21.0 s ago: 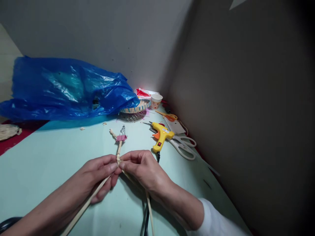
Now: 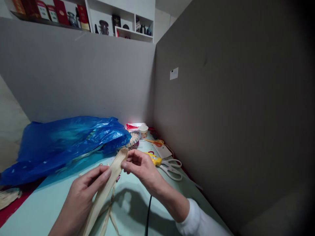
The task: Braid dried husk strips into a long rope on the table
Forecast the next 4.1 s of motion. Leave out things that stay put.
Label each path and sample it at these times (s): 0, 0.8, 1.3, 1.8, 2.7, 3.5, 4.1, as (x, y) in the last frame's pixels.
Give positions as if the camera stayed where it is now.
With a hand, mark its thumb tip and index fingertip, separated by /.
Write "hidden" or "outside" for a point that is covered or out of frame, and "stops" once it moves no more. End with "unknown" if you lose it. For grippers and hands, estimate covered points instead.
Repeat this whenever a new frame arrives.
wide dried husk strip: (104, 190) (117, 205) (131, 213) (126, 213) (132, 232) (123, 227) (120, 228)
left hand: (115, 170)/(114, 172) (119, 174)/(117, 174) (117, 176)/(115, 184) (117, 177)/(114, 186) (117, 172)/(117, 180) (118, 176)/(116, 185) (119, 174)/(117, 184)
right hand: (118, 166)/(121, 161) (116, 178)/(121, 178) (116, 181)/(119, 178) (121, 174)/(121, 177) (117, 173)/(120, 173) (116, 179)/(120, 179) (118, 177)/(121, 178)

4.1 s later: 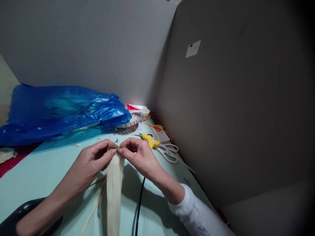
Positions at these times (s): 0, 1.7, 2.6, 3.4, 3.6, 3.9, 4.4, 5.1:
braided husk rope with pink clip: (104, 185) hidden (109, 171) (110, 171) (111, 171) (111, 172) (111, 170) (111, 168)
wide dried husk strip: (114, 193) (108, 165) (181, 156) stops
narrow dried husk strip: hidden (290, 181) (127, 165) (120, 178) (119, 180) (122, 177) (125, 171) (125, 164)
left hand: (119, 148)/(116, 157) (93, 127)/(95, 135) (108, 184)/(101, 184) (115, 183)/(107, 188) (117, 179)/(112, 180) (116, 183)/(109, 189) (116, 174)/(109, 184) (115, 170)/(111, 180)
right hand: (117, 150)/(120, 152) outside/(256, 140) (131, 170)/(129, 171) (118, 185)/(120, 186) (118, 184)/(118, 186) (123, 182)/(123, 183) (126, 179)/(130, 178) (123, 156)/(121, 168)

